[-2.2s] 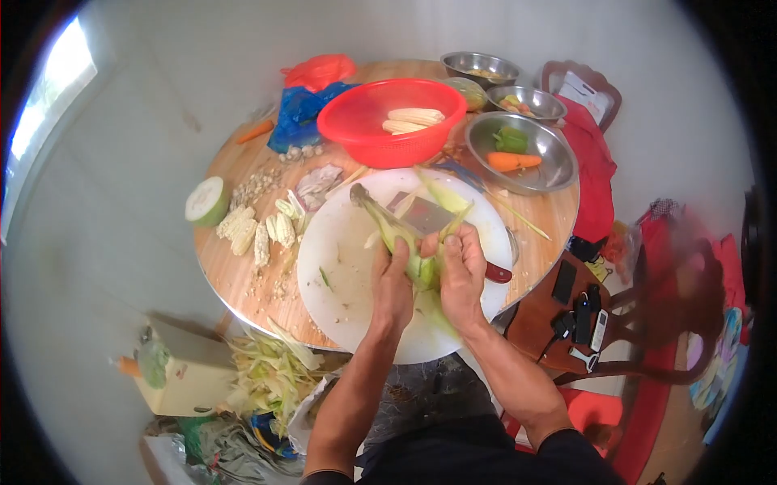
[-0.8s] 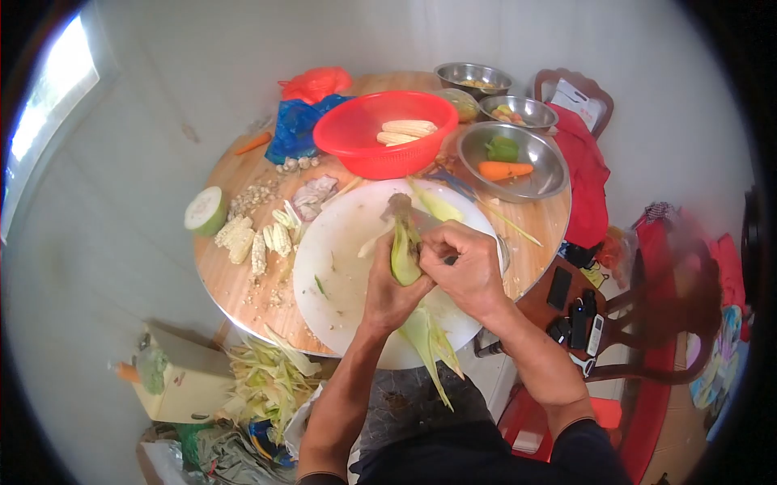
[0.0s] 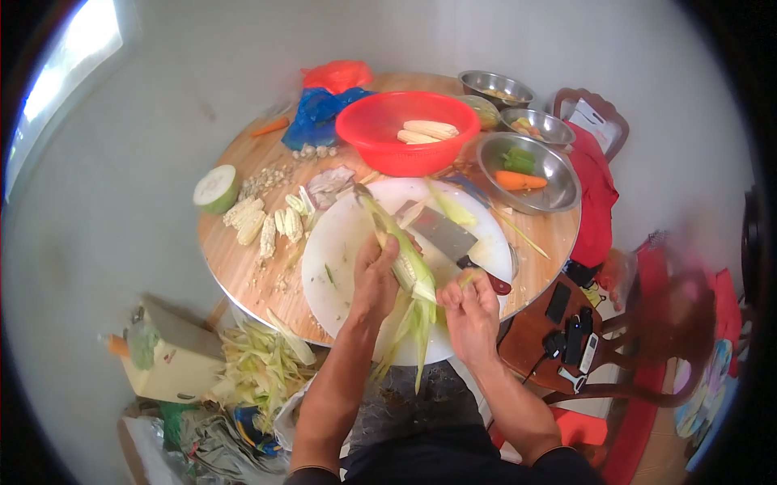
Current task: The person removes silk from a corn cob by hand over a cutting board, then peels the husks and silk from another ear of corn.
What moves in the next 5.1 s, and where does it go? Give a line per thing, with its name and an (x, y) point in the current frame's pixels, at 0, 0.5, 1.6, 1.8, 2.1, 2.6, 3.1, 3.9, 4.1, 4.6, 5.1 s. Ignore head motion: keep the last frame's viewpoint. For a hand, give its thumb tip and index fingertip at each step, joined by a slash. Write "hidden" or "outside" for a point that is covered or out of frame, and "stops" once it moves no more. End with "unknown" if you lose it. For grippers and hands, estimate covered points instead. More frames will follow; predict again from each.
ear of corn: (398, 246) (404, 253) (427, 248) (426, 251) (419, 245) (419, 251) (362, 252) (389, 247) (394, 246) (418, 248) (426, 253)
bunch of green corn husks: (419, 314) (409, 328) (421, 334) (419, 328) (412, 326) (415, 319) (412, 281) (407, 301) (412, 302) (428, 324) (418, 331)
left hand: (391, 237)/(397, 221) (395, 235)/(408, 232) (443, 274)/(430, 235) (436, 270)/(425, 228) (426, 265)/(421, 232) (420, 268)/(414, 238) (368, 242)/(374, 231) (398, 221)/(397, 224) (403, 223)/(404, 223) (447, 264)/(429, 224) (449, 275)/(425, 224)
right hand: (468, 280)/(459, 281) (441, 336)/(439, 333) (448, 249)/(450, 244) (448, 245)/(445, 248) (440, 242)/(434, 242) (441, 237)/(432, 246) (452, 264)/(442, 264) (463, 287)/(455, 308) (468, 295)/(456, 317) (434, 253)/(445, 229) (452, 220)/(443, 225)

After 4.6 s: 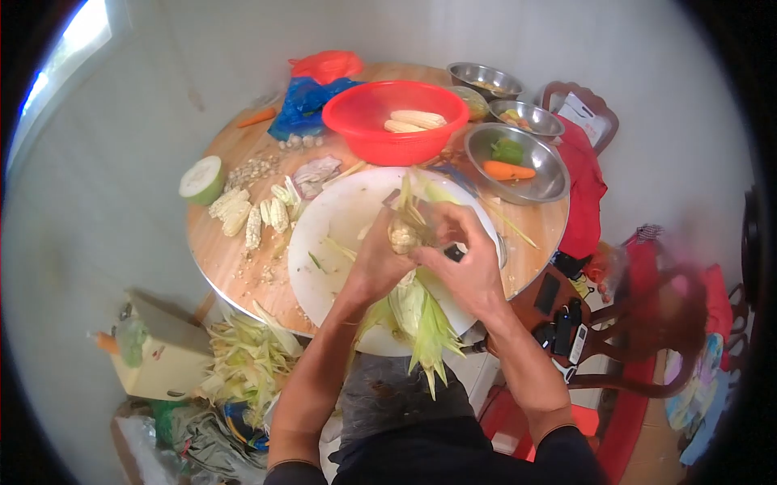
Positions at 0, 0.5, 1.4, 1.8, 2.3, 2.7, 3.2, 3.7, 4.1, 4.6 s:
ear of corn: (406, 235) (414, 241) (378, 240) (391, 238) (390, 243) (383, 248) (377, 249) (368, 247) (374, 247) (377, 253)
bunch of green corn husks: (416, 313) (406, 320) (396, 294) (394, 310) (406, 292) (411, 291) (417, 282) (418, 281) (415, 291) (407, 303)
left hand: (435, 251)/(417, 211) (437, 263)/(413, 211) (365, 229)/(377, 217) (390, 241)/(392, 220) (384, 242)/(384, 223) (395, 259)/(386, 236) (391, 267)/(383, 231) (355, 245)/(356, 221) (380, 253)/(368, 222) (375, 254)/(365, 228)
right hand: (423, 239)/(434, 215) (440, 207)/(431, 212) (441, 270)/(435, 272) (403, 253)/(416, 239) (434, 241)/(430, 242) (434, 240)/(429, 238) (457, 254)/(483, 228) (415, 293)/(419, 284) (408, 303)/(423, 259) (405, 290)/(405, 249)

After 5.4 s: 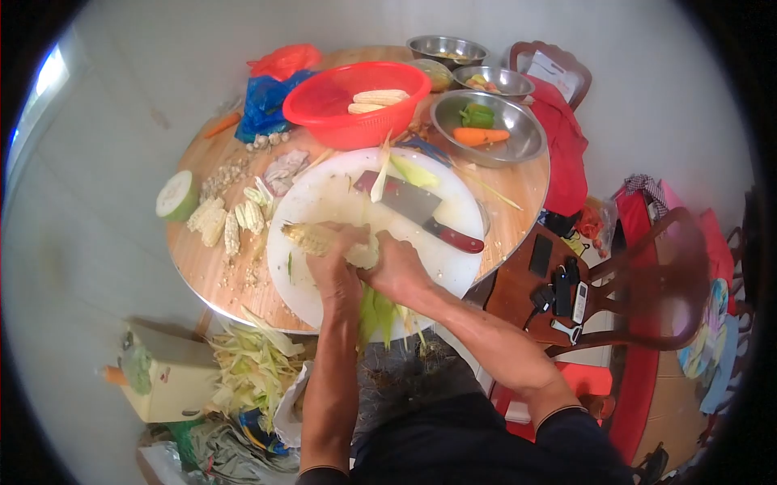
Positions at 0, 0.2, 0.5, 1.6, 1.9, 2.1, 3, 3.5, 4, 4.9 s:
ear of corn: (328, 241) (317, 241) (310, 240) (307, 244) (297, 246) (297, 250) (195, 294) (196, 315) (272, 289) (235, 302)
bunch of green corn husks: (380, 303) (367, 305) (357, 292) (369, 289) (367, 290) (367, 288) (284, 329) hidden hidden hidden
thin pale husk strip: hidden hidden hidden hidden hidden hidden (244, 308) (259, 315) (343, 301) hidden
left hand: (353, 231)/(343, 225) (342, 232)/(331, 222) (332, 224)/(326, 221) (294, 225)/(312, 212) (298, 232)/(305, 217) (309, 238)/(312, 225) (164, 288)/(182, 265) (166, 311)/(180, 298) (247, 282)/(268, 269) (238, 295)/(230, 283)
right hand: (356, 271)/(375, 246) (346, 266)/(366, 246) (332, 253)/(344, 241) (348, 287)/(350, 255) (350, 287)/(350, 257) (347, 281)/(347, 255) (283, 310)/(293, 288) (267, 331)/(255, 292) (320, 324)/(322, 300) (288, 365)/(289, 359)

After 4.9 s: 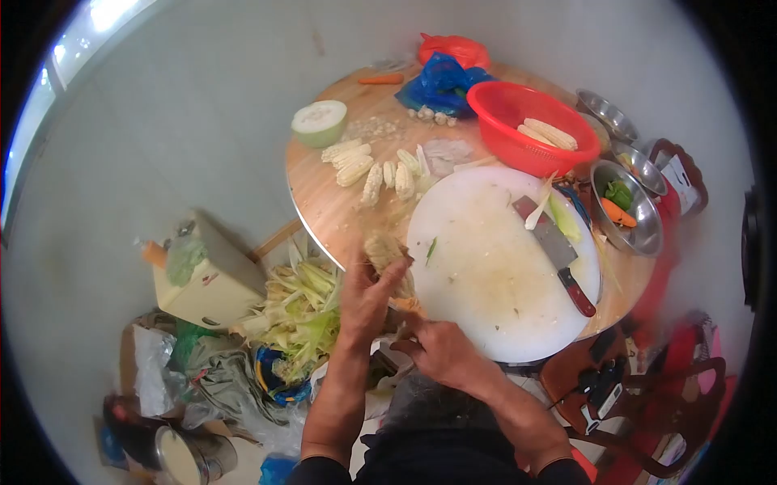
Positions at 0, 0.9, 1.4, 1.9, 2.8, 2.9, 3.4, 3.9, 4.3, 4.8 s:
ear of corn: (388, 261) (529, 285) (537, 291) (552, 291) (574, 269) (569, 273) (541, 289) (522, 294) (536, 310) (533, 295)
left hand: (399, 256)/(389, 238) (502, 267)/(504, 268) (531, 265)/(514, 279) (530, 268)/(521, 284) (418, 349)/(414, 345) (362, 318)/(363, 308) (432, 292)/(430, 266) (527, 313)/(528, 273) (537, 333)/(539, 288) (531, 308)/(533, 277)
right hand: (401, 344)/(402, 338) (516, 323)/(521, 291) (523, 325)/(531, 297) (550, 323)/(538, 295) (570, 286)/(556, 265) (576, 292)/(554, 270) (563, 304)/(521, 286) (531, 322)/(529, 307) (548, 301)/(558, 307) (567, 298)/(569, 307)

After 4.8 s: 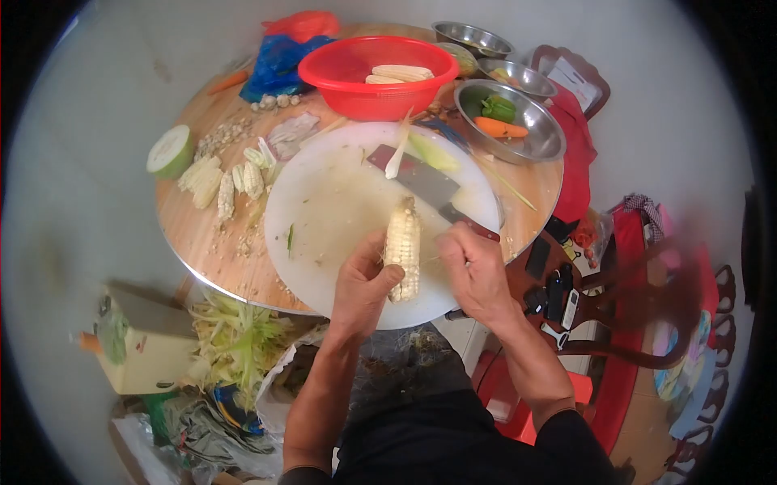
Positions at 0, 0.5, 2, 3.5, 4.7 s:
ear of corn: (402, 251) (411, 245) (401, 238) (399, 239) (386, 236)
left hand: (404, 267)/(397, 230) (425, 271)/(403, 226) (425, 278)/(396, 219) (417, 270)/(386, 221) (412, 273)/(376, 221)
right hand: (440, 242)/(447, 251) (428, 251)/(441, 257) (460, 258)/(458, 256) (426, 241)/(431, 217) (435, 258)/(439, 257)

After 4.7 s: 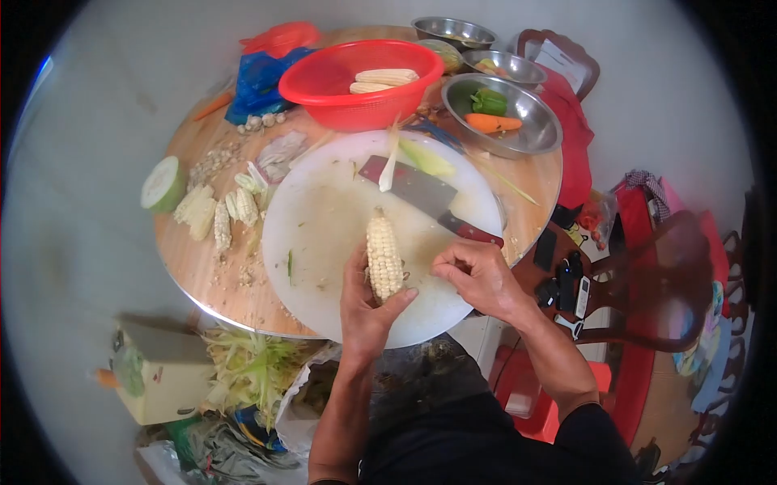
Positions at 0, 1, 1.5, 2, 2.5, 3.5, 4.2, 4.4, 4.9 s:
ear of corn: (384, 256) (378, 256) (392, 270) (381, 270) (376, 276) (380, 269) stops
left hand: (414, 292)/(372, 241) (405, 292)/(369, 239) (387, 286)/(388, 251) (362, 275)/(379, 247) (352, 275)/(381, 251) (377, 281)/(366, 248) (397, 284)/(375, 251) (396, 287)/(374, 252) (390, 287)/(373, 250)
right hand: (437, 273)/(441, 271) (430, 284)/(433, 278) (405, 245)/(418, 243) (413, 255)/(423, 258) (404, 245)/(411, 250) (402, 266)/(402, 260) (409, 270)/(411, 264) stops

